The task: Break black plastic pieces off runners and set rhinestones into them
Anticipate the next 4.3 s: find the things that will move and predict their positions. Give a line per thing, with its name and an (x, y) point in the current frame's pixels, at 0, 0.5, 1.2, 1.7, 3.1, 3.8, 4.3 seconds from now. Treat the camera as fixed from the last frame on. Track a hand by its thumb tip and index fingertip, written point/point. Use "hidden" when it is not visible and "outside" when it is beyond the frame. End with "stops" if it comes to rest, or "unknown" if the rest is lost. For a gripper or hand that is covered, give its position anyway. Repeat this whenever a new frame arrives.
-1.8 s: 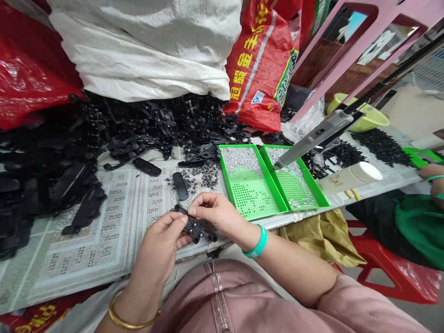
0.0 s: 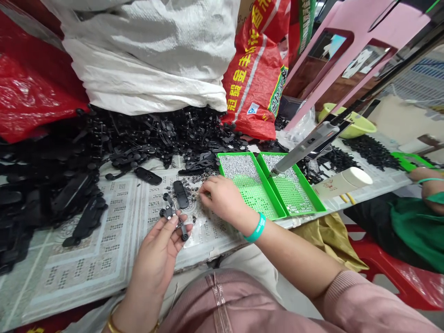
black plastic mechanism with round-tipped arms: (173, 217) (171, 219) (175, 219) (177, 217) (179, 216) (193, 216) (203, 213)
left hand: (181, 218)/(178, 216) (179, 221)/(176, 217) (192, 217)/(184, 213) (184, 218)/(184, 213) (190, 220)/(185, 208) (198, 226)/(199, 215) (150, 177)/(156, 174)
right hand: (202, 193)/(203, 195) (201, 189)/(202, 191) (188, 216)/(191, 219) (191, 216)/(195, 218) (192, 225)/(193, 227) (192, 209)/(189, 210) (196, 218)/(192, 207)

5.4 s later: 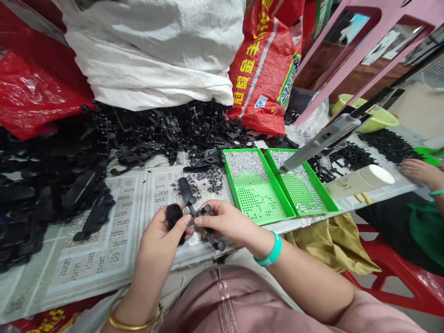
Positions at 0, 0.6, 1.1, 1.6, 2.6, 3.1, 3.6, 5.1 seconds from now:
black plastic mechanism with round-tipped arms: (206, 227) (205, 226) (204, 227) (195, 226) (197, 216) (198, 215) (196, 212) (173, 216)
black oblong plastic base plate: (175, 220) (186, 227) (188, 227) (184, 223) (188, 220) (189, 217) (191, 217) (174, 220)
left hand: (189, 214)/(183, 209) (186, 218)/(187, 206) (189, 220)/(188, 206) (184, 214)/(187, 203) (187, 207)/(191, 199) (188, 205)/(190, 196) (188, 205)/(190, 197) (179, 210)/(166, 206)
right hand: (193, 221)/(199, 222) (192, 217)/(192, 218) (189, 219)/(191, 220) (183, 221)/(190, 216) (188, 213)/(190, 207) (188, 212)/(194, 206) (192, 209)/(199, 208) (200, 176)/(196, 176)

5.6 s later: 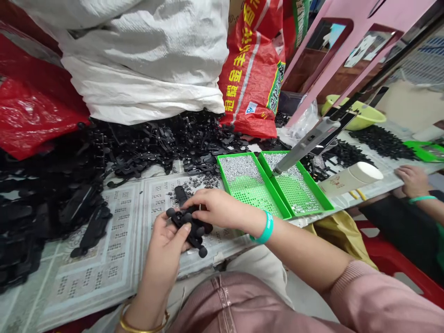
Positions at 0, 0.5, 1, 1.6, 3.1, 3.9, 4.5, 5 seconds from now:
black plastic mechanism with round-tipped arms: (187, 227) (166, 219) (167, 221) (172, 220) (176, 227) (194, 232) (199, 231) (195, 237)
black oblong plastic base plate: (189, 234) hidden hidden hidden (177, 233) (195, 241) (201, 239) (197, 244)
black plastic cover plate with small lettering: (200, 220) (180, 226) (174, 229) (176, 224) (179, 226) (195, 235) (200, 233) (196, 239)
left hand: (191, 221)/(177, 213) (176, 218)/(162, 209) (175, 225)/(160, 218) (171, 224)/(170, 213) (169, 223)/(172, 219) (182, 248)/(181, 239) (191, 247)/(190, 239) (186, 254)/(186, 246)
right hand: (197, 212)/(185, 207) (195, 220)/(199, 217) (189, 224)/(194, 222) (192, 220)/(193, 214) (193, 241)/(189, 220) (206, 241)/(209, 223) (215, 233)/(213, 225) (214, 238)/(212, 227)

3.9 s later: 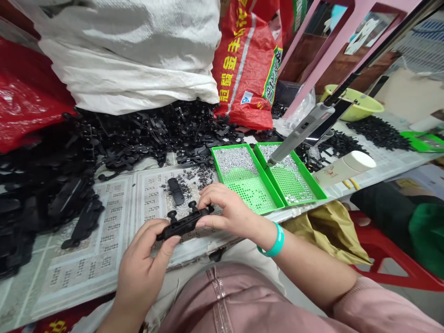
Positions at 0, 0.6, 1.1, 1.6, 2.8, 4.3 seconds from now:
black plastic mechanism with round-tipped arms: (184, 221) (189, 220) (185, 226) (199, 222) (218, 206) (217, 207)
black plastic cover plate with small lettering: (185, 224) (190, 222) (186, 228) (200, 224) (221, 208) (220, 208)
gray electric screwdriver: (301, 132) (301, 132) (301, 132) (301, 132) (306, 160) (285, 163)
left hand: (173, 237)/(172, 228) (180, 236)/(180, 228) (177, 242)/(176, 235) (197, 234)/(192, 217) (224, 205)/(217, 211) (222, 204)/(218, 211)
right hand: (195, 229)/(199, 212) (205, 222)/(203, 215) (203, 227)/(202, 216) (208, 223)/(210, 216) (289, 163)/(280, 147) (276, 165)/(245, 159)

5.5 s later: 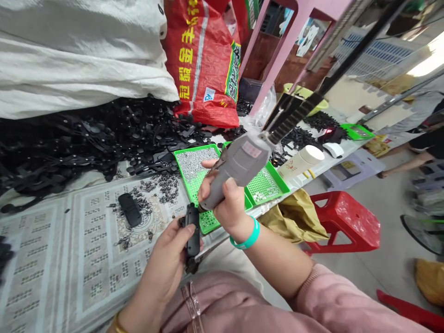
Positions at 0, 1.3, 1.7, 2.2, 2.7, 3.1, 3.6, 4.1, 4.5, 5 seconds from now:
black plastic mechanism with round-tipped arms: (189, 228) (182, 233) (182, 236) (204, 231) (207, 226) (189, 235) (178, 237) stops
black plastic cover plate with small lettering: (193, 230) (185, 237) (185, 241) (202, 236) (205, 230) (191, 239) (180, 241) (182, 238) (183, 239) (183, 242)
gray electric screwdriver: (236, 168) (237, 166) (222, 173) (247, 146) (256, 145) (254, 149) (234, 151) (243, 155) (223, 163) (222, 175)
left hand: (196, 224)/(190, 221) (187, 224)/(179, 222) (188, 223)/(181, 222) (204, 236)/(215, 223) (208, 230)/(216, 216) (198, 224)/(192, 218) (185, 223)/(179, 222) stops
right hand: (229, 176)/(207, 164) (239, 167)/(206, 164) (223, 177)/(192, 173) (266, 140)/(216, 151) (267, 145)/(221, 152) (252, 149)/(228, 147) (229, 152)/(214, 150) (247, 152)/(216, 152) (225, 166)/(195, 166) (213, 191)/(187, 193)

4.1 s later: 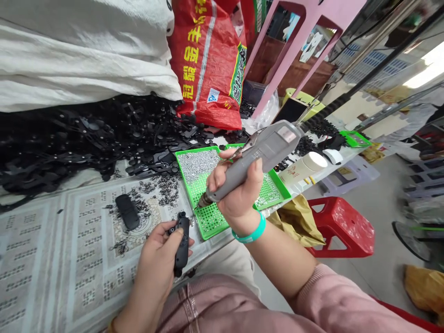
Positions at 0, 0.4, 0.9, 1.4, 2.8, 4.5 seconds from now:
black plastic mechanism with round-tipped arms: (178, 240) (179, 241) (179, 243) (174, 234) (170, 218) (171, 223)
black plastic cover plate with small lettering: (182, 244) (183, 245) (183, 249) (178, 239) (174, 217) (172, 226)
gray electric screwdriver: (253, 162) (232, 170) (233, 183) (273, 179) (265, 159) (225, 177)
left hand: (185, 225)/(177, 224) (185, 226)/(177, 224) (186, 227)/(179, 226) (183, 221)/(176, 217) (176, 233)/(167, 234) (176, 231)/(176, 237)
right hand: (256, 159)/(222, 157) (234, 173)/(200, 171) (221, 199)/(191, 199) (212, 199)/(202, 169) (253, 160)/(237, 155) (223, 180)/(192, 178)

